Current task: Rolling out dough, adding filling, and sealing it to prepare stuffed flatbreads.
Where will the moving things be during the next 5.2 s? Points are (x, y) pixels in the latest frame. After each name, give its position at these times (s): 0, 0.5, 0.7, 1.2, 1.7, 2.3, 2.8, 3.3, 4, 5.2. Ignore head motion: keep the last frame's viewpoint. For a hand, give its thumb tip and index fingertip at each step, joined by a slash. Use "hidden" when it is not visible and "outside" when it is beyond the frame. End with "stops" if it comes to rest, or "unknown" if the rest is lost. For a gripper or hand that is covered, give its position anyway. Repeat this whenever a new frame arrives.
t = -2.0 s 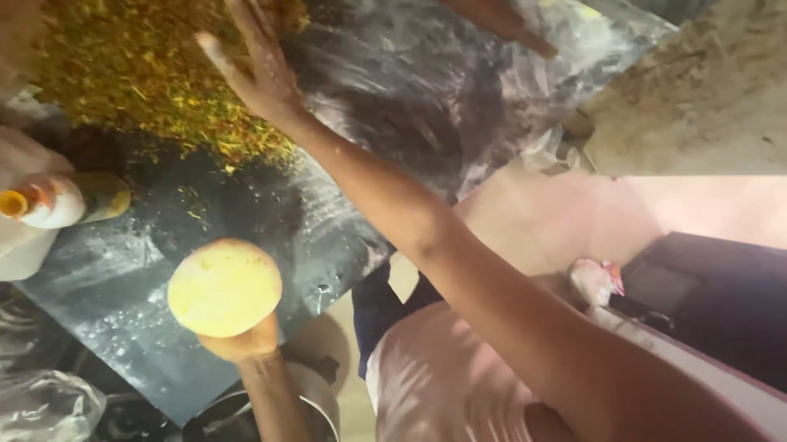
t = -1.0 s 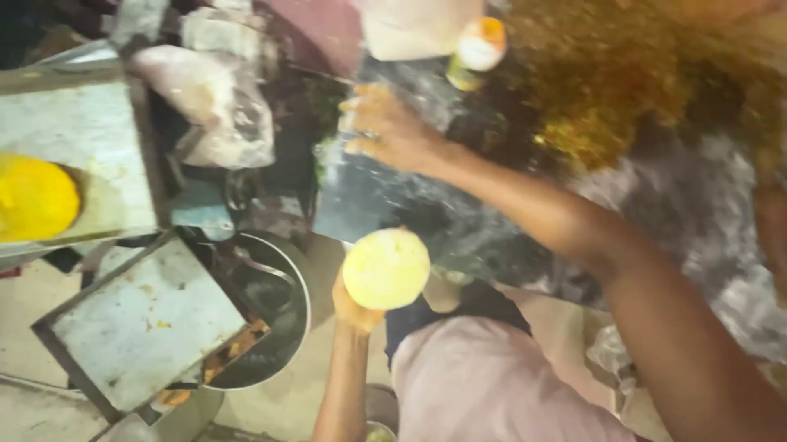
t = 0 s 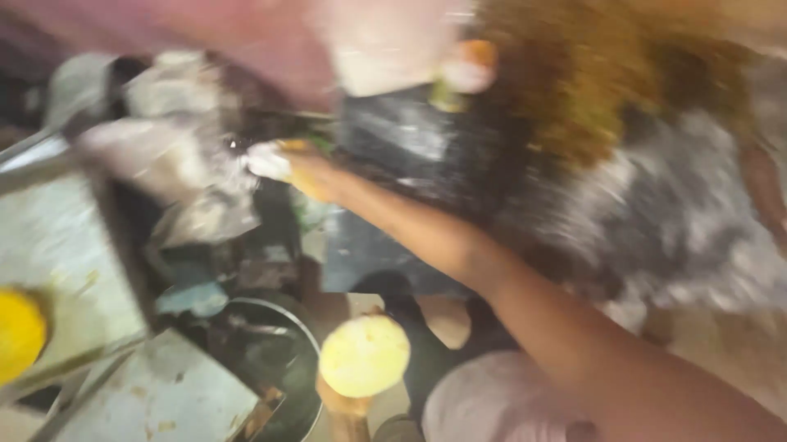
stuffed yellow dough disc: (364, 356) (613, 276) (713, 277) (769, 289) (694, 286) (738, 272) (656, 246) (688, 273) (750, 273) (770, 304)
left hand: (312, 368)/(329, 344) (541, 251)/(567, 237) (640, 245)/(669, 236) (614, 259)/(617, 247) (633, 240)/(626, 236) (657, 242)/(650, 229) (600, 247)/(600, 228) (653, 231)/(640, 211) (689, 278)/(668, 248) (675, 313)/(652, 272)
right hand: (275, 158)/(267, 151) (721, 308)/(718, 285) (747, 301)/(765, 273) (786, 272)/outside (703, 268)/(706, 240) (713, 247)/(750, 212) (719, 234)/(736, 209) (743, 266)/(769, 230) (762, 227)/(741, 214) (764, 243)/outside

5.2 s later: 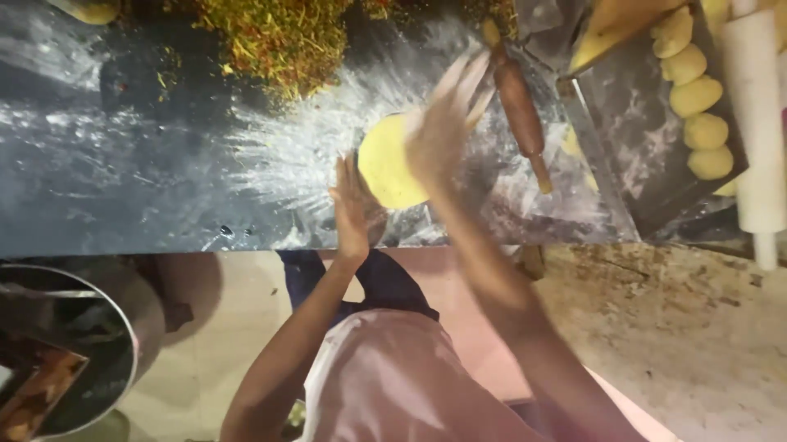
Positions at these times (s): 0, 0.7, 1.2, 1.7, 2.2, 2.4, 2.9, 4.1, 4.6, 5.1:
stuffed yellow dough disc: (398, 161) (402, 152) (398, 141) (391, 134) (395, 147) (399, 132) (385, 153) (399, 155) (374, 143) (374, 155)
left hand: (330, 187)/(340, 153) (337, 124)/(362, 104) (336, 173)/(344, 148) (389, 207)/(382, 173) (387, 207)/(382, 177) (382, 208)/(385, 191) (377, 217)/(377, 186) (386, 212)/(387, 180) (309, 109)/(306, 96) (307, 132)/(323, 118)
right hand: (410, 103)/(439, 73) (399, 112)/(432, 77) (384, 95)/(407, 52) (363, 74)/(373, 29) (391, 127)/(400, 100) (367, 113)/(378, 71) (377, 54)/(412, 11) (420, 108)/(441, 67) (409, 116)/(436, 85) (404, 134)/(414, 103)

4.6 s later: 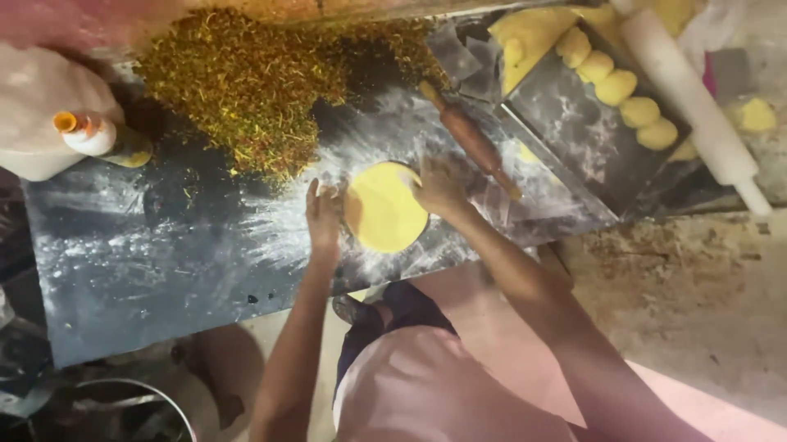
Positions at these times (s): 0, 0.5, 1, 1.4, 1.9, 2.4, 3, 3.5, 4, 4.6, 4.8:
stuffed yellow dough disc: (386, 206) (389, 218) (384, 194) (397, 200) (385, 208) (386, 222) (380, 205) (398, 217) (253, 396) outside outside
left hand: (327, 193)/(322, 184) (330, 211)/(339, 198) (308, 231)/(310, 207) (298, 226)/(308, 204) (305, 229)/(322, 215) (319, 310)/(330, 304) (341, 297)/(339, 293) (339, 301)/(336, 301) outside outside outside
right hand: (409, 178)/(424, 149) (409, 193)/(411, 167) (368, 147)/(366, 107) (337, 178)/(333, 146) (389, 180)/(383, 161) (331, 181)/(326, 146) (356, 194)/(354, 166) (383, 218)/(373, 207) outside outside outside

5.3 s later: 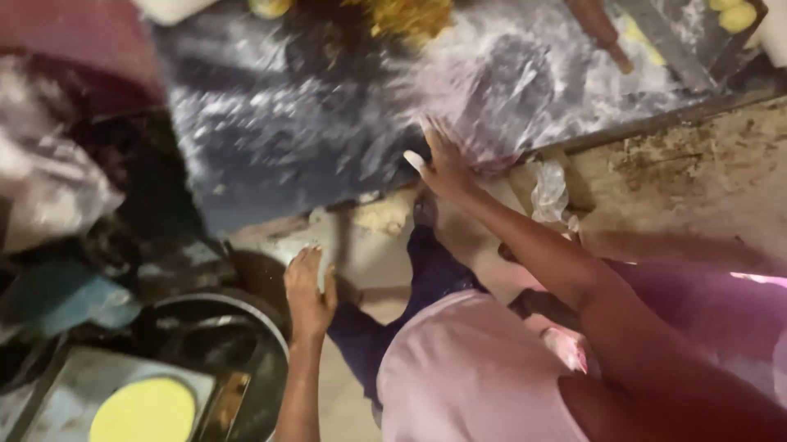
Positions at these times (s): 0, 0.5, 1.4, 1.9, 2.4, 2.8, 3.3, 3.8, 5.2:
yellow dough piece: (737, 17) (737, 17) (737, 17) (737, 17) (613, 48) (482, 81) outside (447, 82) (447, 82)
brown wooden rolling pin: (592, 20) (592, 20) (592, 20) (592, 20) outside (450, 46) (340, 70) (330, 81) (490, 27)
left hand: (325, 270)/(315, 252) (380, 144)/(372, 115) outside (516, 31)/(502, 24) (563, 21)/(530, 10) (391, 130)/(378, 77) (321, 139)/(300, 92) (326, 145)/(301, 93) (422, 64)/(396, 32)
right hand: (407, 159)/(418, 123) (374, 48)/outside outside (666, 28)/(675, 9) unknown

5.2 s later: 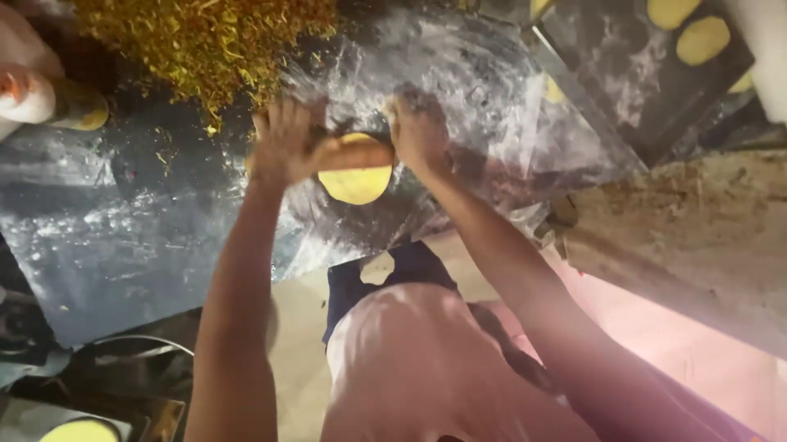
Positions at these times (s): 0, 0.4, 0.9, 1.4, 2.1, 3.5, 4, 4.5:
yellow dough piece: (355, 171) (355, 171) (333, 117) (338, 128) (347, 155) (347, 155) (347, 155) (332, 165)
brown wooden rolling pin: (349, 153) (346, 194) (313, 258) (298, 279) (349, 129) (340, 178) (333, 215) outside
left hand: (336, 145)/(309, 110) (333, 213)/(310, 184) (302, 254)/(295, 229) (305, 281)/(297, 260) (320, 103)/(296, 80) (315, 159)/(297, 143) (316, 232)/(294, 206) (86, 331)/(86, 325)
right hand: (388, 108)/(389, 97) (391, 169)/(393, 149) (358, 97)/(346, 79) (355, 127)/(350, 117) (408, 89)/(402, 73) (386, 133)/(384, 129) (393, 174)/(394, 160) (324, 152)/(329, 136)

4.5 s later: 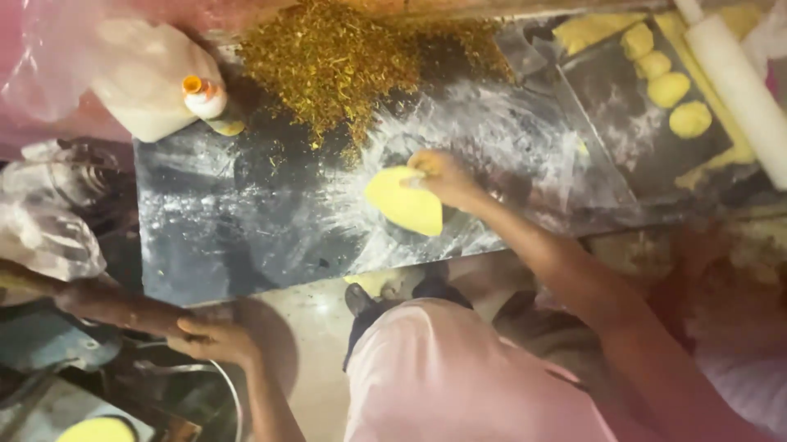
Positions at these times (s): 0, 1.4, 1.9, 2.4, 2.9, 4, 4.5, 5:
yellow dough piece: (405, 200) (400, 195) (468, 115) (457, 146) (468, 178) stops
brown wooden rolling pin: (120, 308) (401, 232) (380, 260) (400, 267) (453, 172) (438, 134) (472, 215) (464, 252)
left hand: (187, 323)/(181, 323) (376, 254)/(374, 231) (353, 281)/(341, 258) (371, 279)/(366, 253) (429, 167)/(416, 154) (405, 124)/(388, 123) (445, 224)/(434, 203) (437, 262)/(423, 235)
right hand: (405, 186)/(408, 175) (421, 181)/(425, 167) (471, 133)/(460, 104) (486, 121)/(480, 100) (494, 150)/(489, 144) (470, 98)/(473, 90) (518, 212)/(520, 202) (510, 240)/(512, 227)

